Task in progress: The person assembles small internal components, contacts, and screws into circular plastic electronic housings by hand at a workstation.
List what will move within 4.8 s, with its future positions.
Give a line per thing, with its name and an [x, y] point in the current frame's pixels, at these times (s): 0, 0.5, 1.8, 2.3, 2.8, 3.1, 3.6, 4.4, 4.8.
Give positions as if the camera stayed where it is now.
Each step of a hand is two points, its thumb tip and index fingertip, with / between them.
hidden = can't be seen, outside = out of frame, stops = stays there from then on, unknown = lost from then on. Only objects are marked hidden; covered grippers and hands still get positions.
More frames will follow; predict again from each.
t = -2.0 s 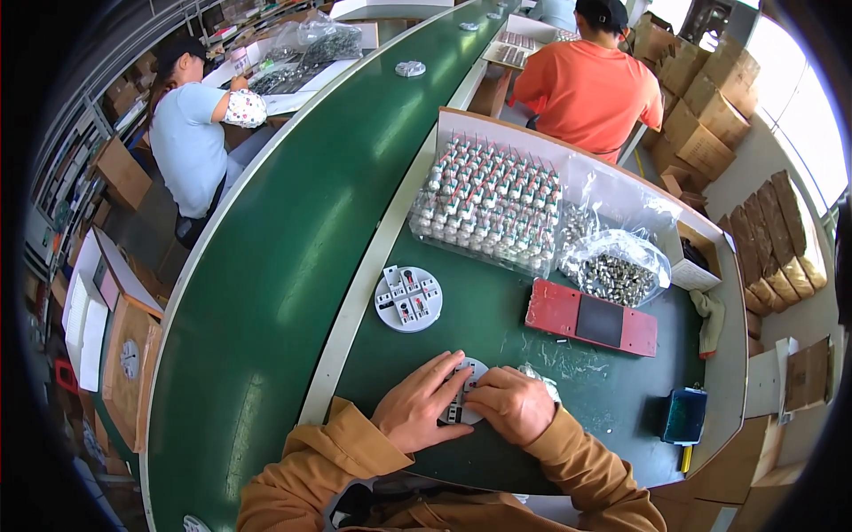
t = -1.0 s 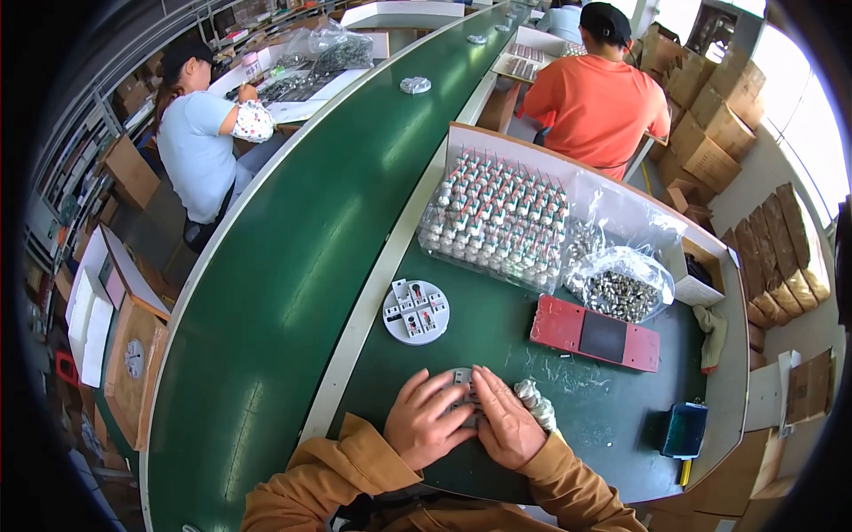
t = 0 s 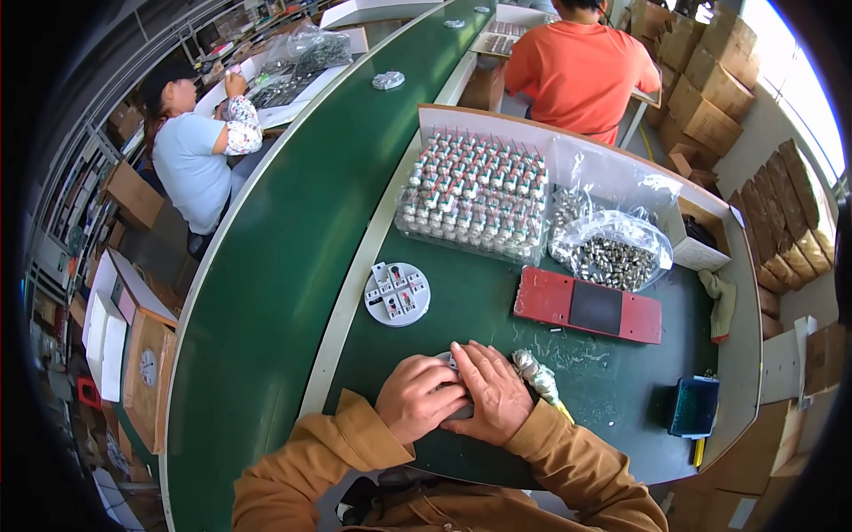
left hand: [465, 401]/[468, 397] [463, 397]/[465, 394] [446, 411]/[442, 357] [445, 409]/[434, 362] [428, 396]/[417, 378] [426, 373]/[419, 375] stops
right hand: [453, 415]/[455, 346] [451, 417]/[452, 347] [452, 419]/[462, 331] [451, 424]/[462, 340] [474, 380]/[468, 370] [487, 359]/[473, 356] stops

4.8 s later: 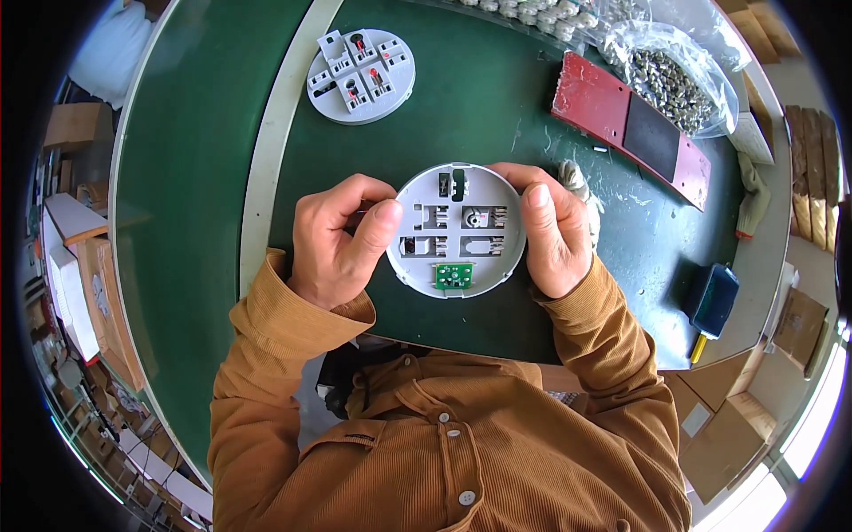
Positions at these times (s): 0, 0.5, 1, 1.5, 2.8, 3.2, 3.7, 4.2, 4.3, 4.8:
round gray plastic housing: [455, 231] [453, 230] [135, 119] hidden [111, 247] stops
round gray plastic housing: hidden outside outside outside [452, 257] [454, 263] [456, 260] [454, 261] [454, 263] [457, 269]
small white component with red wires: hidden hidden hidden hidden hidden hidden hidden outside outside [471, 153]

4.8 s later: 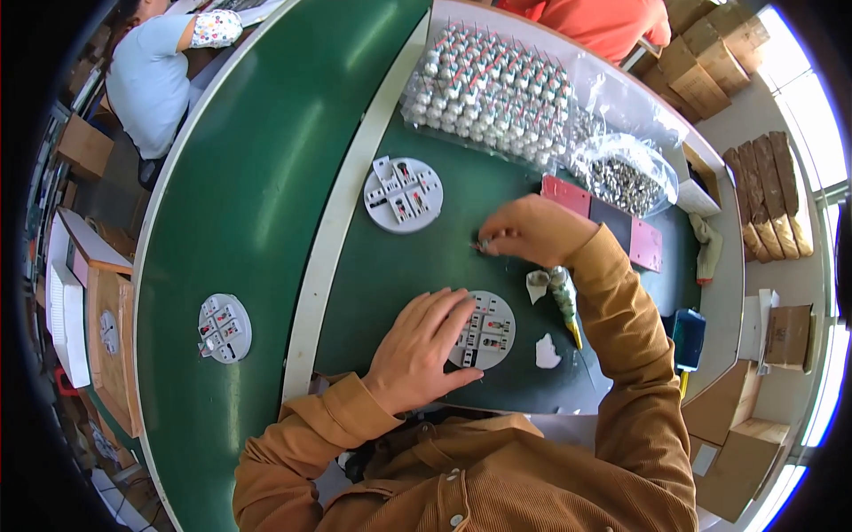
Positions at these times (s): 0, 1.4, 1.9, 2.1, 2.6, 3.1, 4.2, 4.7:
round gray plastic housing: [478, 330] [476, 325] [485, 308] [484, 306] [481, 312] [475, 318] stops
cloth-wrapped tool with yellow tip: [563, 297] [563, 297] [563, 297] [563, 297] [563, 297] [563, 297] [563, 297] [494, 349]
small white component with red wires: [485, 246] [460, 338] [466, 324] [461, 323] [457, 327] [457, 336] [460, 338] hidden
small metal contact: hidden hidden hidden hidden [591, 168] [526, 297] [496, 331] [496, 331]
left hand: [471, 368]/[473, 301] [458, 357]/[468, 305] [458, 332]/[466, 319] [456, 332]/[462, 320] [451, 337]/[454, 325] [452, 342]/[454, 330] [452, 343]/[452, 337] [452, 346]/[451, 337]
right hand: [496, 242]/[487, 229] [478, 362]/[473, 305] [467, 345]/[474, 278] [477, 338]/[479, 278] [595, 171]/[594, 163] [536, 300]/[530, 285] [558, 293]/[565, 260] [506, 355]/[483, 324]

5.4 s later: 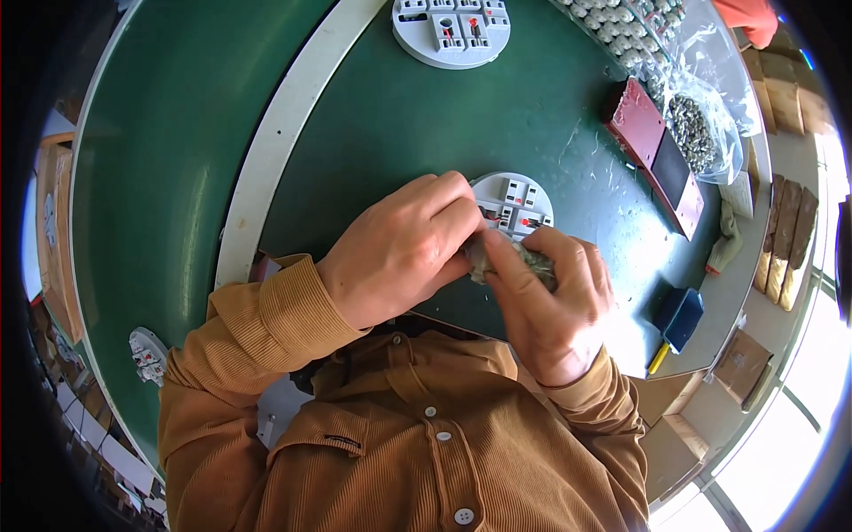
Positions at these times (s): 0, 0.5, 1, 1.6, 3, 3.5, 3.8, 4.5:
round gray plastic housing: [506, 221] [505, 228] [531, 228] [519, 218] [513, 222] stops
cloth-wrapped tool with yellow tip: [526, 263] [527, 271] [578, 270] [566, 267] [563, 272] [552, 267] [563, 264] [628, 251]
left hand: [458, 250]/[475, 234] [453, 249]/[477, 229] [517, 252]/[538, 236] [503, 251]/[522, 235] [500, 255]/[519, 241] [492, 252]/[514, 235] [494, 259]/[513, 242] [490, 275]/[532, 196]
right hand: [498, 277]/[493, 234] [500, 270]/[485, 234] [557, 276]/[575, 244] [536, 271]/[541, 238] [541, 279]/[546, 241] [532, 275]/[527, 238] [546, 269]/[552, 236] [522, 261]/[519, 246]

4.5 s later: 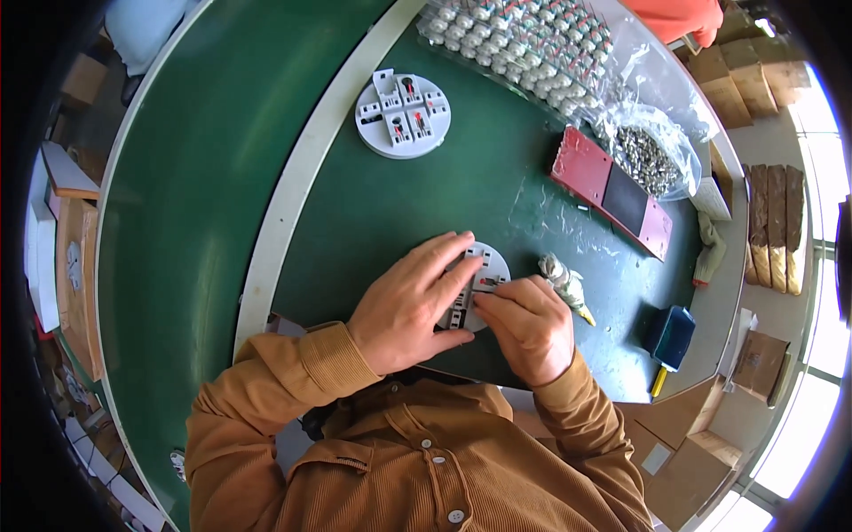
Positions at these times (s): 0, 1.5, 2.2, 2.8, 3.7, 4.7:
left hand: [459, 328]/[480, 262] [466, 338]/[483, 269] [448, 320]/[482, 252] [449, 321]/[481, 248] [450, 321]/[479, 222] [443, 316]/[465, 221]
right hand: [482, 315]/[476, 303] [480, 321]/[479, 310] [506, 303]/[510, 282] [483, 309]/[489, 283] [481, 325]/[484, 271] [474, 309]/[480, 277]

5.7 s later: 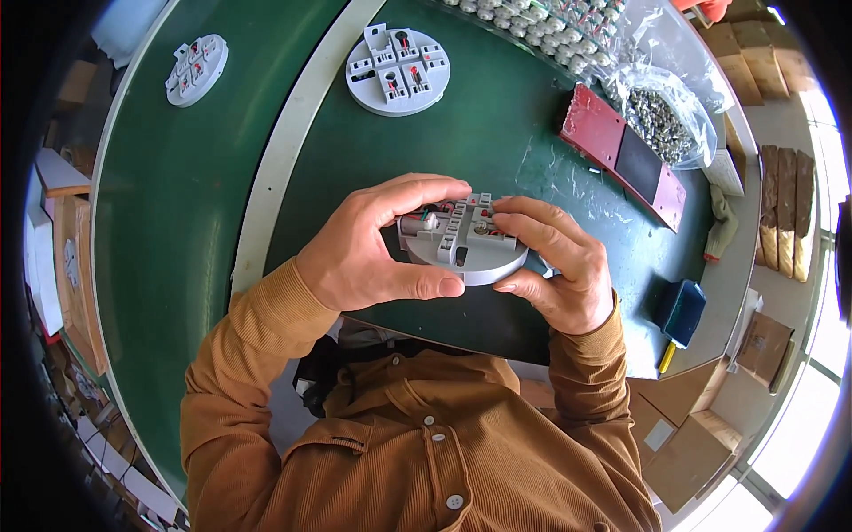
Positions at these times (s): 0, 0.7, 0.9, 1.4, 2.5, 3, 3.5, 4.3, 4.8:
round gray plastic housing: [465, 237] [492, 240] [538, 243] [601, 181] [515, 210] [499, 199] stops
round gray plastic housing: [196, 70] [196, 70] [196, 70] [343, 27] [413, 41] stops
small white component with red wires: [429, 222] [453, 208] [502, 204] [590, 120] hidden hidden hidden hidden hidden
left hand: [447, 301]/[462, 192] [352, 200]/[308, 91] [206, 135]/[138, 109] [345, 74]/outside [469, 194]/[476, 149] [458, 178]/[461, 154] stops
right hand: [483, 292]/[491, 228] [518, 303]/[525, 234] [566, 298]/[570, 226] [641, 218]/[623, 189] [582, 210]/[535, 191] [561, 194]/[520, 176] stops

